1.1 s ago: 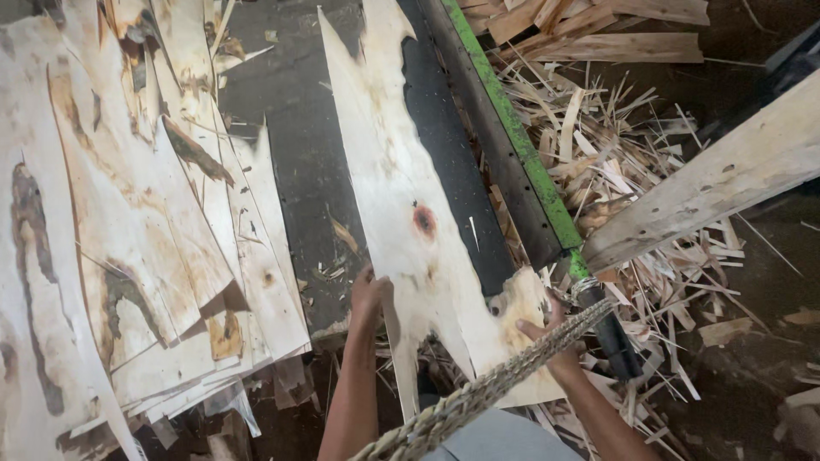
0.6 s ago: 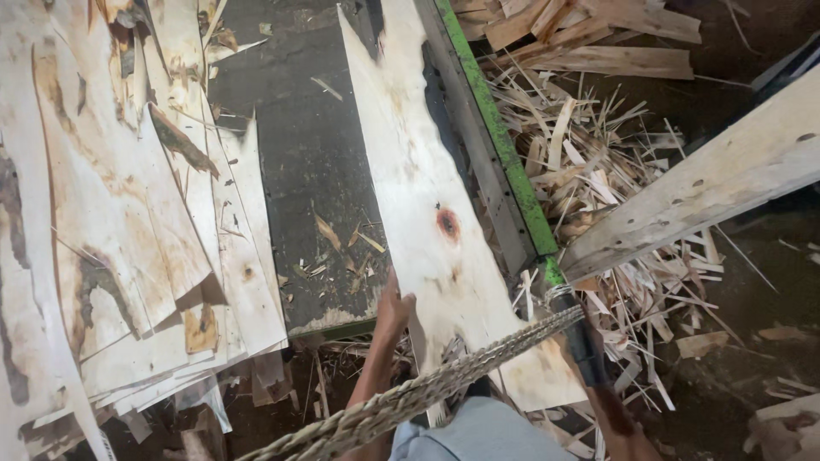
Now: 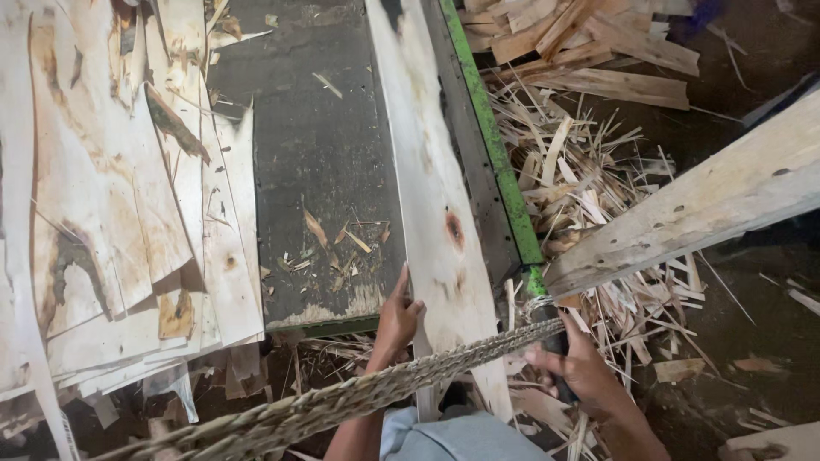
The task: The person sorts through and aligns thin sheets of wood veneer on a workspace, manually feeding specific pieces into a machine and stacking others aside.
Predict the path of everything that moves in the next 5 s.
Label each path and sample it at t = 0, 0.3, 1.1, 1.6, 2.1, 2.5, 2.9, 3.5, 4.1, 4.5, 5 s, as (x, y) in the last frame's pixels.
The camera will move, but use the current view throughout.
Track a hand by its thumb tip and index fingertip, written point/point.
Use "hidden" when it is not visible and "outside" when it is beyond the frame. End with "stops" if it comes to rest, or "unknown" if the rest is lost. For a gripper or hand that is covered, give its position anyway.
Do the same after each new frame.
pale wood veneer sheet: (438, 207) (442, 205) (447, 189) (443, 189) (445, 184) (444, 186) (447, 180) (444, 182) (455, 196) (449, 191) (453, 198)
green cutter blade lever with black handle: (500, 173) (498, 171) (495, 177) (490, 178) (491, 174) (489, 181) (493, 183) (495, 184) (501, 207) (498, 197) (496, 211)
left hand: (421, 304)/(402, 264) (429, 295)/(412, 259) (450, 254)/(430, 230) (449, 246)/(429, 221) (452, 259)/(434, 235) (454, 257)/(433, 232) (447, 255)/(439, 222) (447, 257)/(436, 223) (456, 253)/(443, 225) (447, 249)/(439, 224) (454, 251)/(443, 223)
right hand: (527, 351)/(537, 316) (529, 352)/(535, 314) (524, 351)/(535, 309) (525, 354)/(531, 315) (525, 350)/(545, 315) (520, 350)/(536, 309) (523, 351)/(540, 312) (527, 345)/(540, 309) (531, 367)/(545, 322) (526, 350)/(543, 304) (515, 351)/(531, 317)

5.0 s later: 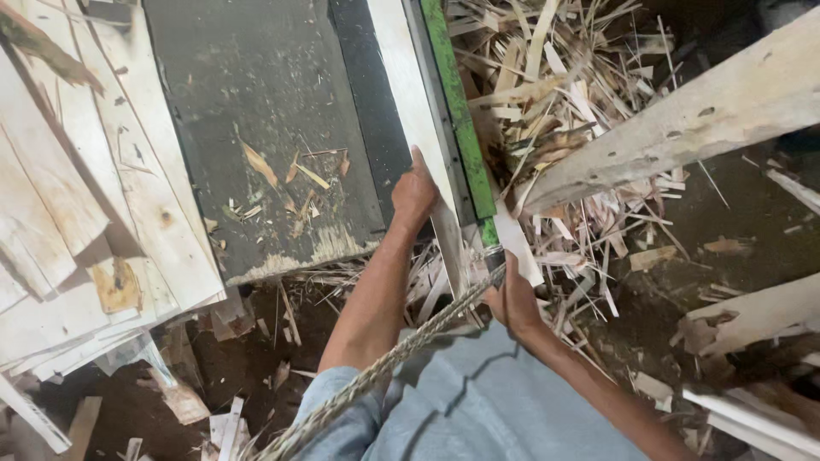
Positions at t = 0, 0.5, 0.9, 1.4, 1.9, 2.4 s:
pale wood veneer sheet: (414, 106) (395, 109) (383, 103) (210, 91) (188, 201) (197, 223)
green cutter blade lever with black handle: (461, 122) (475, 106) (471, 108) (471, 108) (459, 106) (455, 117)
left hand: (420, 171)/(405, 138) (409, 173)/(407, 169) (407, 195)/(411, 183) (314, 146)/(317, 142) (331, 167)/(329, 163) (356, 168)/(357, 168)
right hand: (488, 276)/(505, 239) (507, 277)/(519, 244) (444, 295)/(441, 281) (483, 243)/(474, 237) (493, 287)/(518, 230) (485, 277)/(499, 248)

